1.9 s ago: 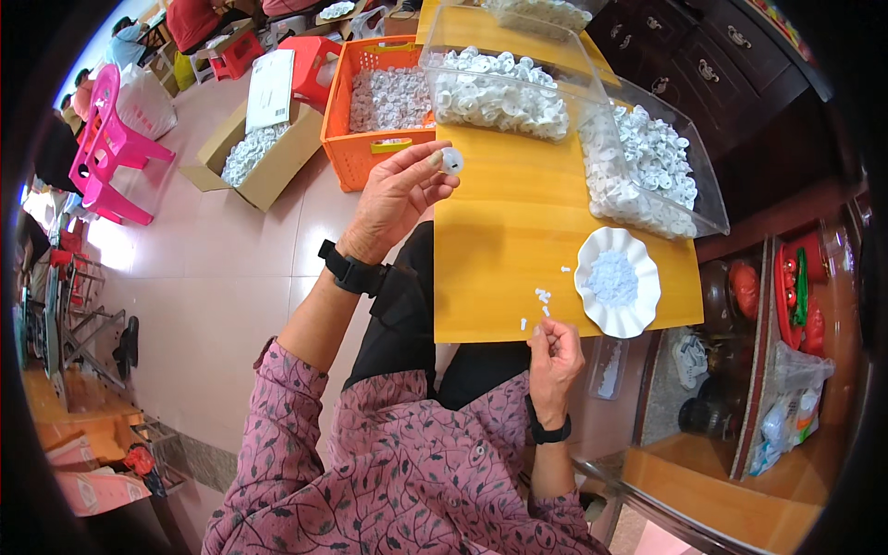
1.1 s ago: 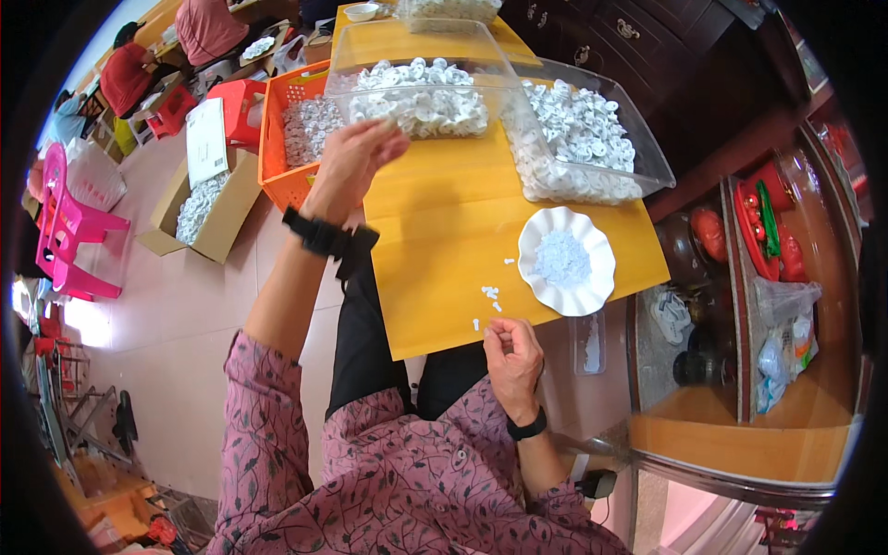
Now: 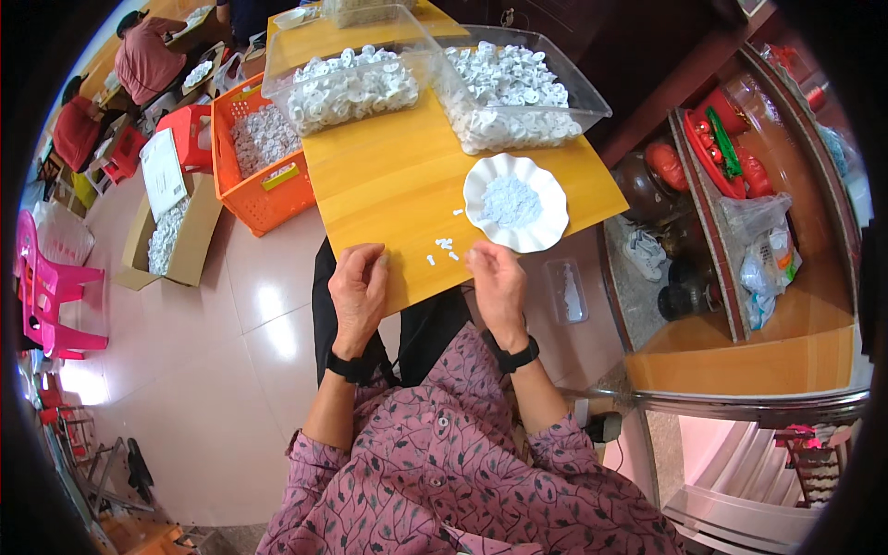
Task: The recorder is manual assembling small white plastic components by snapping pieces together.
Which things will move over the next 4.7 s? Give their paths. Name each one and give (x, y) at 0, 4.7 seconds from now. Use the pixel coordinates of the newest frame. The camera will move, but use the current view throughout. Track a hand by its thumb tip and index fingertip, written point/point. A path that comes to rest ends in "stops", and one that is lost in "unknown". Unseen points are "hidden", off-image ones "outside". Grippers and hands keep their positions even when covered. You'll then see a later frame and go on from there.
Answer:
left hand: (381, 258)/(378, 249) (370, 312)/(375, 305)

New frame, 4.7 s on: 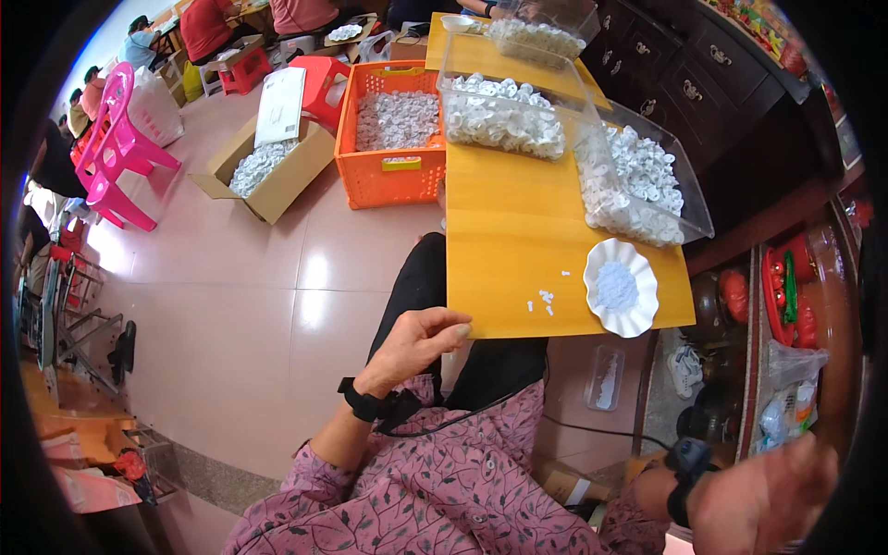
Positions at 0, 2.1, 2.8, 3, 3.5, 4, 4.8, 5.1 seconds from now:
clear plastic bin of white discs: (508, 100) (508, 100) (513, 97) (511, 98) (480, 96) (357, 143) (342, 259) (353, 264)
left hand: (465, 329)/(467, 324) (469, 171)/(475, 181) (512, 84)/(505, 101) (502, 93)/(492, 108) (455, 119)/(458, 122) (327, 226)/(354, 222) (343, 314)/(348, 314) (356, 314)/(359, 318)

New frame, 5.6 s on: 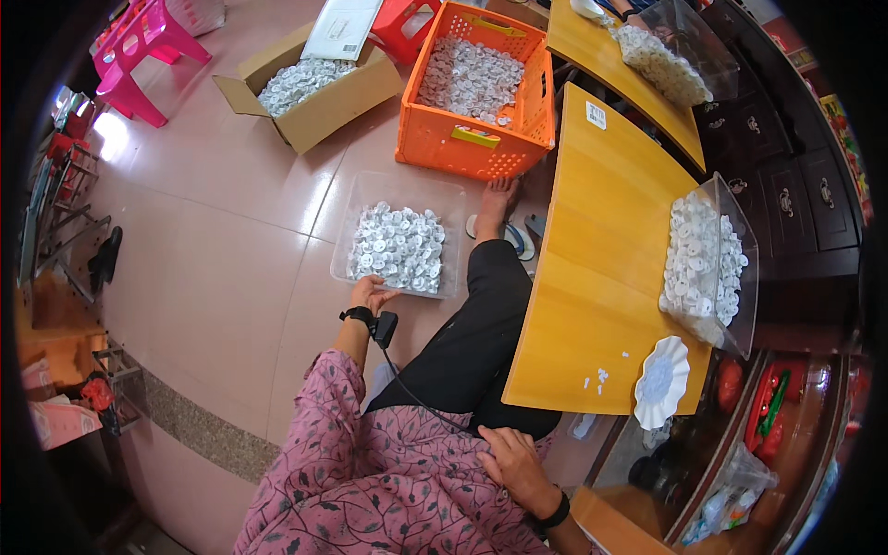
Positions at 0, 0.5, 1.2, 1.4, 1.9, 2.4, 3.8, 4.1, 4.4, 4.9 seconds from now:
clear plastic bin of white discs: (400, 236) (454, 244) stops
clear plastic bin of white discs: (709, 265) (709, 265) (709, 265) (709, 265) (709, 262) (704, 199) (705, 213) (704, 219) (705, 215) (706, 211)
left hand: (380, 279)/(379, 280) (360, 272)/(351, 271) (686, 207)/(666, 204) (721, 252)/(724, 225) (661, 236)/(677, 216) (681, 156)/(687, 143) (669, 191)/(684, 151) (656, 205)/(668, 172) (663, 196)/(678, 171) (665, 187)/(671, 166)
right hand: (481, 457)/(483, 428) (479, 460)/(483, 431) (744, 369)/(733, 367) (739, 342)/(720, 350) (725, 333)/(716, 329) (703, 283)/(699, 278) (692, 300)/(691, 292) (683, 305)/(684, 297) (682, 303)/(691, 293) (678, 296)/(688, 290)

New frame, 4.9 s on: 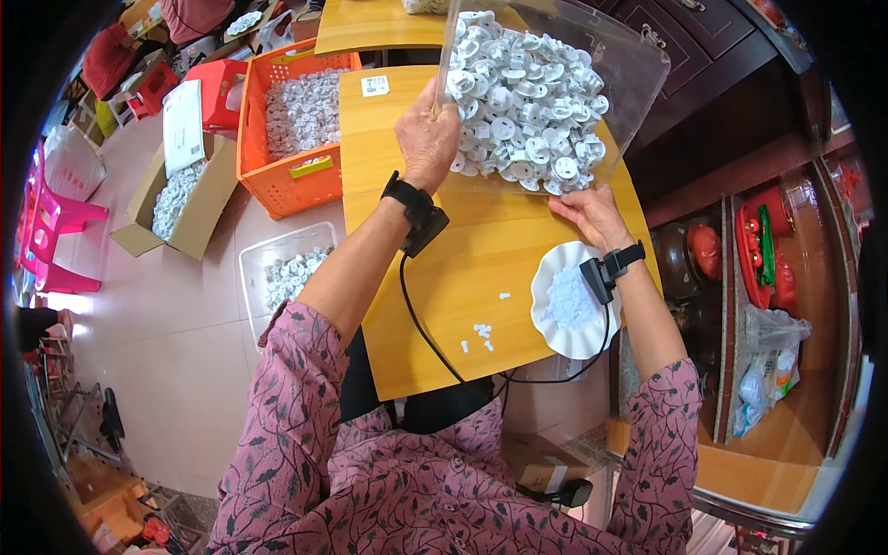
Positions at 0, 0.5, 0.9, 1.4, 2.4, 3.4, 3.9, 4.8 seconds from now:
clear plastic bin of white discs: (538, 94) (540, 93) (539, 87) (541, 92) (536, 89) (535, 75) (520, 70) (538, 73)
left hand: (446, 104)/(446, 79) (443, 123)/(436, 103) (445, 126)/(433, 107) (447, 133)/(434, 110) (443, 131)/(430, 113) (441, 109)/(432, 100) (428, 124)/(425, 123) (482, 165)/(461, 158)
right hand: (562, 196)/(577, 184) (559, 195)/(562, 177) (556, 188)/(563, 179) (557, 179)/(562, 171) (556, 178)/(575, 168) (558, 172)/(579, 151) (552, 178)/(552, 159) (565, 194)/(549, 175)

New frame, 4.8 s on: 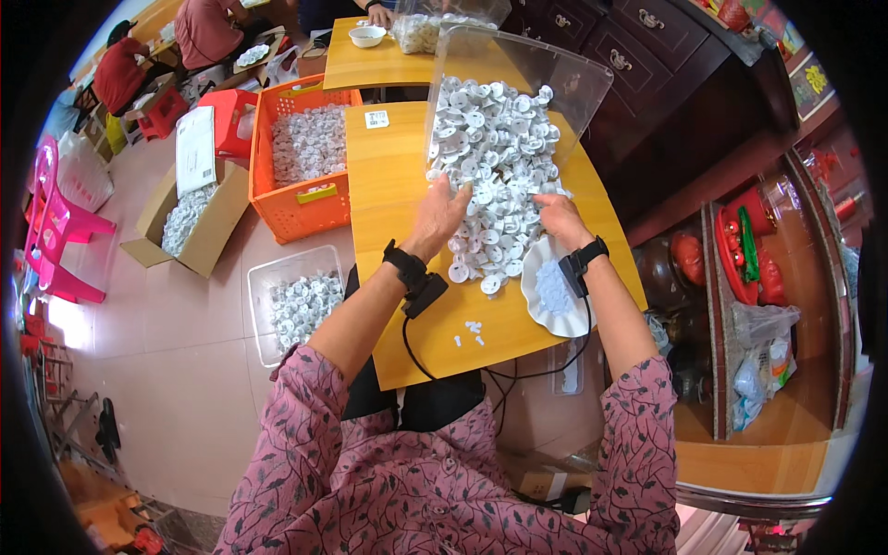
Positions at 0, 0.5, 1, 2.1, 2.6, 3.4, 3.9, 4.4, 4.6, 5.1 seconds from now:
clear plastic bin of white discs: (298, 304) (298, 304) (298, 304) (298, 304) (298, 304) (298, 304) (290, 317) (310, 319) stops
clear plastic bin of white discs: (512, 105) (492, 120) stops
left hand: (468, 187)/(450, 184) (476, 320)/(479, 305) (467, 353)/(471, 351) (455, 348)/(464, 346) (304, 289)/(311, 286) (354, 360)/(354, 348) (341, 371)/(340, 363) (322, 331)/(327, 336) (294, 286)/(302, 289) (439, 301)/(442, 287)
right hand: (544, 212)/(530, 196) (533, 279)/(527, 263) (421, 529)/(392, 509) (421, 460)/(408, 435) (444, 430)/(430, 406) (407, 455)/(395, 428) (399, 457)/(386, 426) (455, 395)/(453, 378) (487, 366)/(487, 353) (506, 344)/(507, 329)

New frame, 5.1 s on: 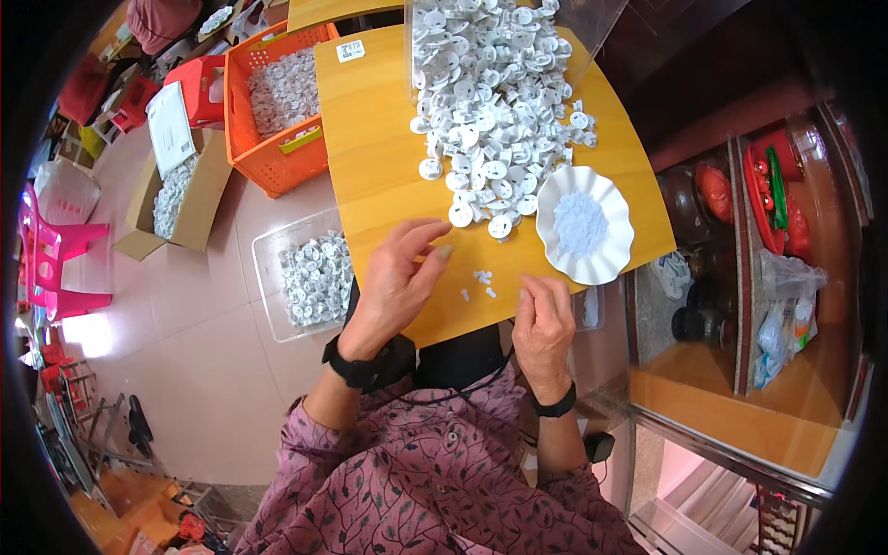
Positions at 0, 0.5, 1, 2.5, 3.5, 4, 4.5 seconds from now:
white plastic disc: (461, 215) (463, 215) (463, 236) (440, 285) (451, 295) (453, 297) (462, 297)
small white plastic pin: (491, 293) (492, 290) (490, 293) hidden (473, 309) (465, 302) hidden
left hand: (442, 249)/(445, 231) (465, 230)/(465, 207) (461, 243)/(460, 227) (448, 301)/(437, 271) (461, 313)/(454, 277) (467, 311)/(452, 283) (458, 318)/(461, 281)
right hand: (525, 292)/(524, 276) (504, 300)/(501, 288) (496, 310)/(494, 294) (499, 326)/(494, 305) (484, 310)/(483, 301) stops

